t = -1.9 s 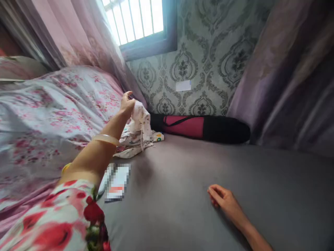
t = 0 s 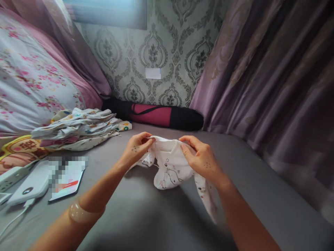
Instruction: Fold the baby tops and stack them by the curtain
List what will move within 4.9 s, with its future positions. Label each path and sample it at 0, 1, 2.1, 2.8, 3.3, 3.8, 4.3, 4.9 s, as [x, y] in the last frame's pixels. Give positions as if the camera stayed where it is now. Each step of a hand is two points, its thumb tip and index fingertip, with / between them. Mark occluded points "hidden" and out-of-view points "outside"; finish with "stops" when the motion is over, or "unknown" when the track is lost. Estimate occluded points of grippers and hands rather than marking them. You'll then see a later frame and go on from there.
white baby top with hippo print: [171, 162] [182, 172] [184, 173] [168, 147] [174, 153] [175, 143] [168, 151] [178, 150]
left hand: [155, 140]/[154, 141] [156, 158]/[158, 160] [163, 155]/[162, 157] [161, 118]/[159, 119] [158, 127]/[154, 129] [163, 127]/[161, 130] [161, 126]/[157, 127] [162, 126]/[158, 127]
right hand: [182, 146]/[179, 141] [198, 150]/[197, 152] [203, 154]/[202, 155] [193, 127]/[194, 131] [200, 132]/[198, 136] [197, 135]/[197, 140] [195, 135]/[193, 136] [206, 136]/[203, 138]

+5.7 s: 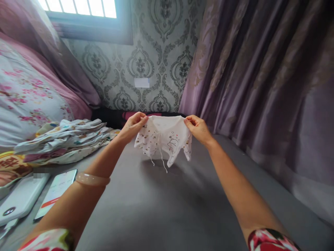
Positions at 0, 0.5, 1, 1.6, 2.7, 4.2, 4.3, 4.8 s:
white baby top with hippo print: [163, 138] [160, 144] [149, 215] [155, 202] [161, 170] [160, 165] stops
left hand: [150, 118]/[147, 122] [133, 128]/[132, 124] [104, 167]/[107, 164] [146, 162]/[145, 165] [154, 145]/[152, 148] [183, 156]/[181, 151] [183, 157]/[181, 151] [181, 158]/[180, 151]
right hand: [183, 119]/[183, 122] [186, 131]/[184, 129] [187, 153]/[184, 156] [174, 166]/[175, 167] [173, 147]/[173, 148] [202, 154]/[199, 154] [204, 157]/[201, 158] [206, 158]/[202, 158]

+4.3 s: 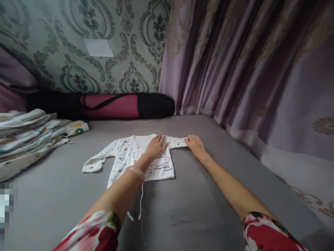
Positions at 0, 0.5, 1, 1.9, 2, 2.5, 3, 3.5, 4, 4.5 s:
left hand: [167, 144]/[165, 137] [165, 146]/[163, 138] [162, 144]/[162, 138] [157, 144]/[159, 135] [149, 141]/[151, 134] [96, 156]/[90, 158] [96, 159]/[94, 161] [78, 161]/[86, 155] [85, 157]/[80, 160] [79, 146]/[80, 145]
right hand: [188, 142]/[186, 142] [191, 142]/[187, 142] [167, 144]/[170, 138] [170, 142]/[171, 137] [161, 141]/[162, 134] [135, 143]/[136, 137] [133, 138]/[136, 137] [133, 139]/[130, 137] [122, 147]/[127, 139] [120, 147]/[125, 139]

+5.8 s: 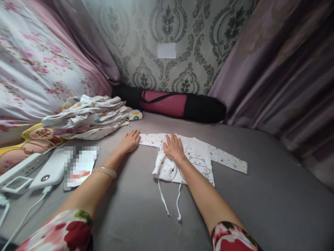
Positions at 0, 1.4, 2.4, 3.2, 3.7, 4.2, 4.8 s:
left hand: [140, 137]/[140, 132] [172, 171]/[173, 173] [185, 172]/[188, 174] [167, 192]/[162, 188] [142, 178]/[141, 181] [151, 151]/[150, 151] [159, 152]/[157, 154]
right hand: [164, 143]/[167, 135] [193, 164]/[192, 164] [188, 166]/[184, 163] [179, 165]/[173, 164] [165, 179]/[166, 164] [164, 180]/[166, 164] [161, 178]/[161, 178]

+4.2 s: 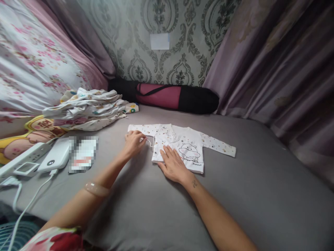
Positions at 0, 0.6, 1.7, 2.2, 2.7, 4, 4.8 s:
left hand: [146, 138]/[146, 140] [154, 141]/[153, 142] [158, 151]/[160, 154] [161, 156]/[159, 154] [160, 157]/[160, 146] [169, 162]/[170, 164] [170, 144]/[171, 141]
right hand: [159, 163]/[160, 150] [155, 161]/[156, 162] [176, 133]/[174, 136] [174, 134]/[174, 133] [177, 129]/[176, 129] [175, 156]/[174, 155] [179, 165]/[174, 165]

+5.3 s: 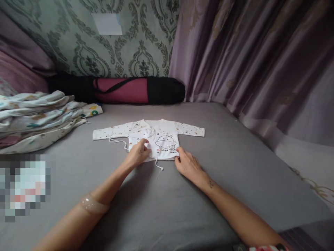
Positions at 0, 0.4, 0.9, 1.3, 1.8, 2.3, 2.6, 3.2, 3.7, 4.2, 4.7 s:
left hand: [149, 150]/[149, 144] [149, 148]/[150, 148] [162, 146]/[160, 136] [161, 160]/[158, 146] [151, 150]/[154, 150] [144, 137]/[147, 136] [147, 140]/[148, 141] [149, 145]/[152, 141] [148, 143]/[151, 134] [141, 138]/[146, 131] [143, 152]/[143, 147]
right hand: [179, 158]/[176, 152] [182, 158]/[178, 159] [160, 135]/[163, 129] [162, 155]/[160, 144] [162, 162]/[164, 165] [149, 126]/[150, 128] [151, 127]/[150, 127] [144, 120]/[144, 121] [153, 128]/[152, 129] [147, 140]/[148, 131] [146, 147]/[148, 137]

